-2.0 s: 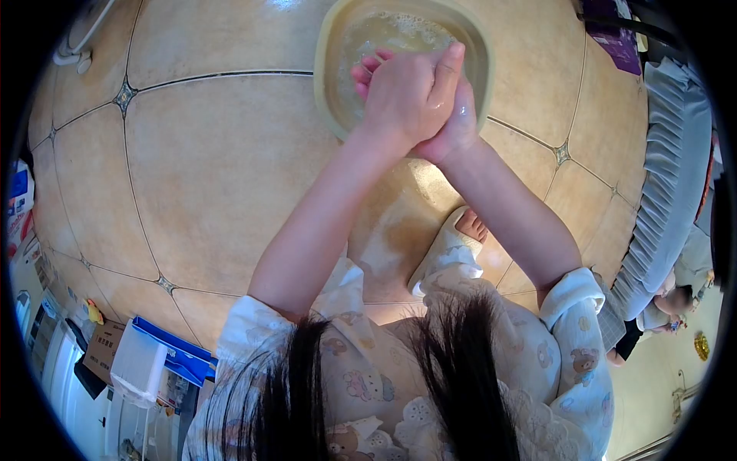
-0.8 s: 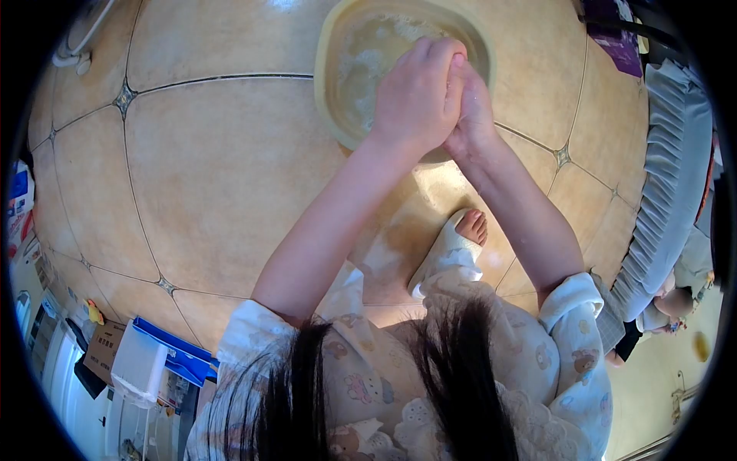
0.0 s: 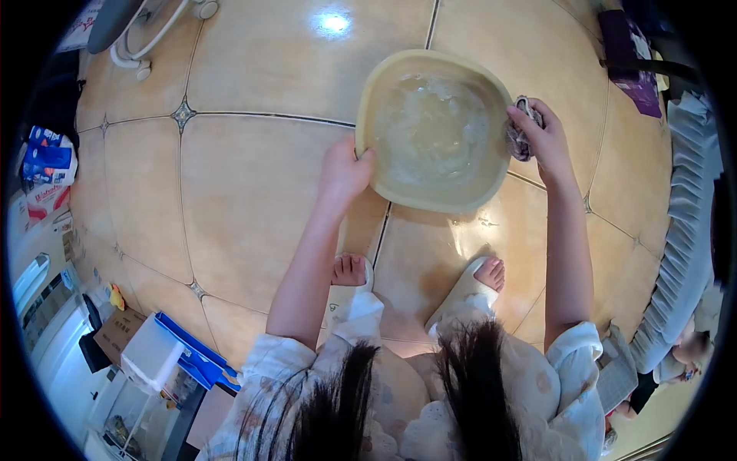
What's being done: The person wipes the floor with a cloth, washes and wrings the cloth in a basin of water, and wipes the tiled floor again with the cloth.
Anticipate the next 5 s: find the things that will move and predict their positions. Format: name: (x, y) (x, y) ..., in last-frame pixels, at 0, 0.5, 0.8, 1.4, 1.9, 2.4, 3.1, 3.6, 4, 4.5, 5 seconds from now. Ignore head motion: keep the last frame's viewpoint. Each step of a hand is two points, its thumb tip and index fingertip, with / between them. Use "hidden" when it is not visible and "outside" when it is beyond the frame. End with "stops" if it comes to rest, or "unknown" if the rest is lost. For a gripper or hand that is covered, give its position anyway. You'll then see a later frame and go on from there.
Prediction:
striped gray-brown cloth: (522, 128) (529, 134) (509, 141) (480, 149) (447, 122) (502, 143) (566, 243) (596, 197) (583, 186) (571, 164) (483, 222)
beige plastic basin: (435, 130) (356, 116) (246, 110) (185, 103) stops
left hand: (372, 150)/(368, 138) (291, 158)/(288, 157) (212, 161)/(211, 158) (170, 151)/(171, 151) (177, 136)/(169, 129) (451, 103)/(461, 81) (574, 204)/(583, 196) (567, 154)/(577, 146) (498, 108)/(511, 102) (486, 143)/(505, 142) (456, 248)/(478, 226)
right hand: (510, 107)/(512, 110) (528, 104)/(524, 105) (498, 123)/(502, 120) (485, 126)/(484, 123) (497, 125)/(498, 115) (563, 152)/(564, 126) (605, 230)/(600, 222) (631, 214)/(623, 212) (622, 187)/(612, 185) (598, 214)/(603, 207) (491, 259)/(500, 236)

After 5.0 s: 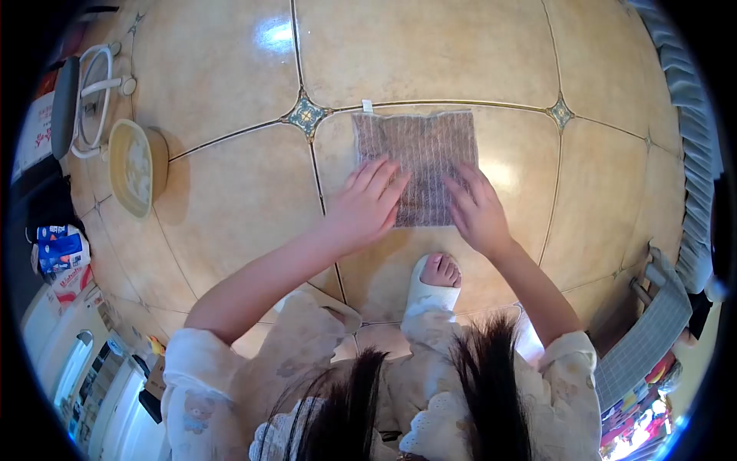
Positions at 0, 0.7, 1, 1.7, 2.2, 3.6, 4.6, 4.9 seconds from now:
striped gray-brown cloth: (417, 167) (407, 102) (349, 49) (228, 140) (329, 160) (323, 128) (519, 190) (522, 177)
left hand: (393, 208)/(407, 175) (409, 119)/(407, 83) (348, 54)/(341, 24) (230, 158)/(211, 141) (333, 187)/(310, 160) (317, 151)/(303, 119) (514, 215)/(529, 189) (521, 193)/(536, 169)
right hand: (450, 207)/(446, 177) (417, 117)/(427, 81) (358, 54)/(364, 20) (231, 152)/(213, 132) (336, 181)/(314, 150) (320, 143)/(310, 107) (515, 210)/(537, 187) (525, 187)/(549, 175)

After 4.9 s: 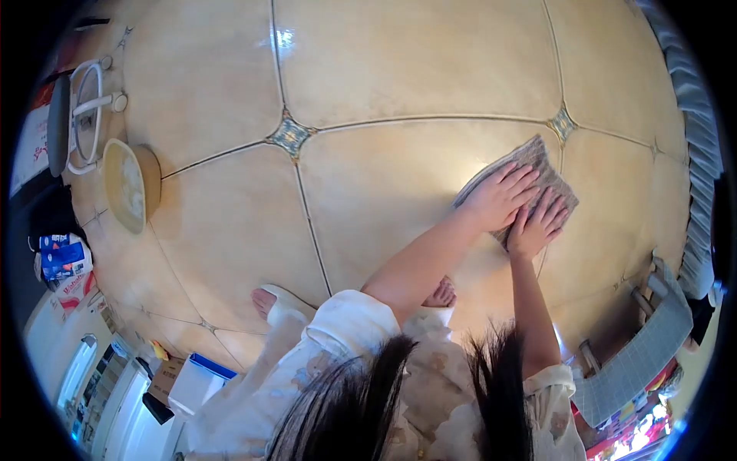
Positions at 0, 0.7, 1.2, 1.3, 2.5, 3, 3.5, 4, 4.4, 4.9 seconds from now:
striped gray-brown cloth: (521, 194) (220, 92) (462, 118) (494, 145) outside outside outside outside outside hidden
left hand: (519, 211)/(535, 186) (209, 119)/(193, 100) (451, 152)/(460, 112) (486, 174)/(503, 138) outside outside outside outside outside unknown
right hand: (523, 204)/(550, 190) (209, 114)/(201, 85) (460, 152)/(471, 115) (492, 172)/(511, 143) outside unknown

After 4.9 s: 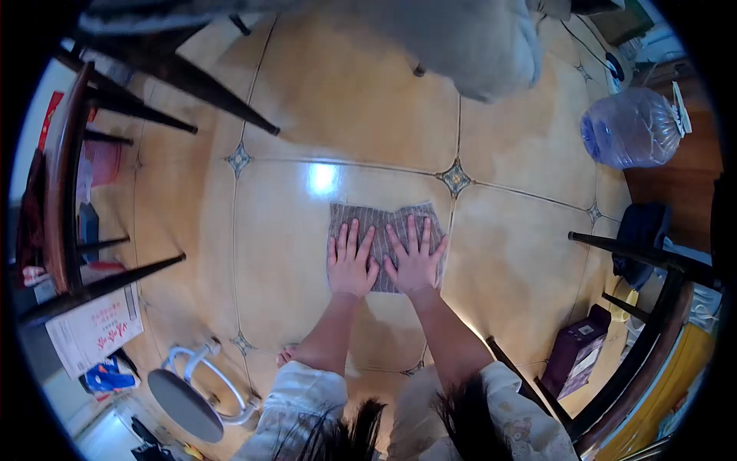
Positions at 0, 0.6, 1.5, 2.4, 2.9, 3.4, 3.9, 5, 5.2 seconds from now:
striped gray-brown cloth: (386, 245) (397, 203) (453, 225) (467, 222) (424, 326) (532, 224) (468, 169) (367, 307) (342, 261)
left hand: (373, 259)/(370, 228) (379, 209)/(389, 179) (437, 225)/(459, 204) (449, 223)/(472, 205) (410, 343)/(428, 328) (526, 225)/(541, 213) (453, 165)/(470, 147) (356, 341)/(356, 313) (332, 293)/(334, 264)

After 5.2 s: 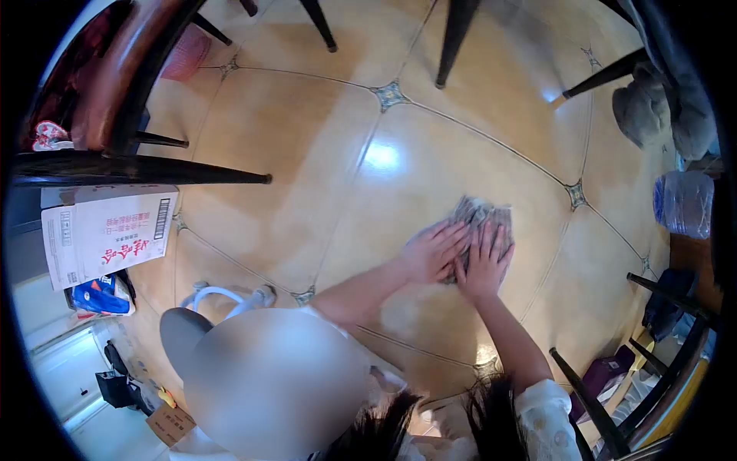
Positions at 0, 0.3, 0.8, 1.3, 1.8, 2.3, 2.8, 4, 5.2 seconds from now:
striped gray-brown cloth: (472, 236) (419, 200) (357, 131) (369, 42) (372, 91) (379, 257) (322, 145) (284, 240) (319, 216)
left hand: (451, 267)/(466, 237) (403, 228)/(420, 200) (359, 170)/(356, 136) (374, 69)/(369, 44) (381, 126)/(374, 99) (372, 292)/(372, 265) (338, 183)/(325, 157) (234, 212)/(216, 201) (324, 220)/(319, 193)
right hand: (455, 259)/(476, 227) (410, 224)/(430, 191) (373, 156)/(373, 122) (381, 62)/(385, 38) (384, 117)/(383, 87) (388, 285)/(376, 255) (337, 173)/(327, 142) (200, 194)/(190, 156) (338, 72)/(346, 47)

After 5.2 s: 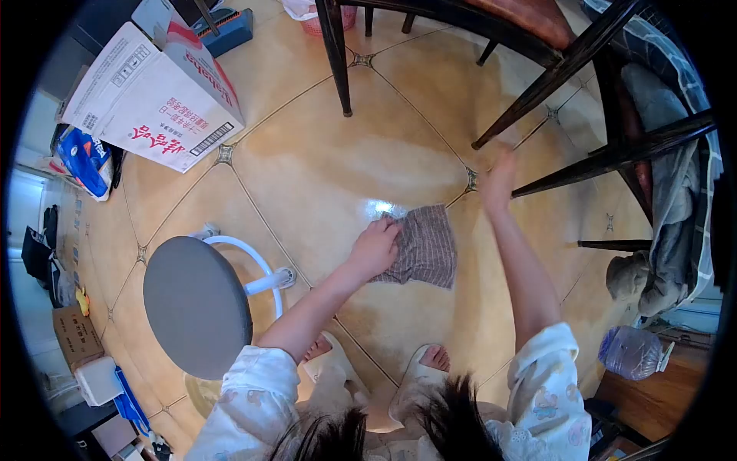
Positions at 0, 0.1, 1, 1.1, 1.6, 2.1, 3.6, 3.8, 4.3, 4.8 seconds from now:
striped gray-brown cloth: (417, 245) (419, 244) (397, 133) (386, 132) (329, 191) (377, 296) (300, 203) (298, 204) (238, 194) (228, 174)
left hand: (392, 246)/(399, 223) (394, 247)/(400, 223) (398, 153)/(399, 129) (387, 152)/(387, 128) (336, 219)/(326, 193) (387, 328)/(383, 297) (306, 176)/(305, 167) (227, 183)/(237, 171) (160, 177)/(164, 171) (200, 182)/(206, 179)
right hand: (479, 153)/(494, 141) (443, 209)/(449, 188) (405, 148)/(410, 125) (396, 146)/(399, 122) (339, 206)/(332, 180) (392, 312)/(384, 284) (319, 204)/(320, 174) (328, 216)/(327, 183) (260, 209)/(252, 186) (253, 208)/(239, 196)

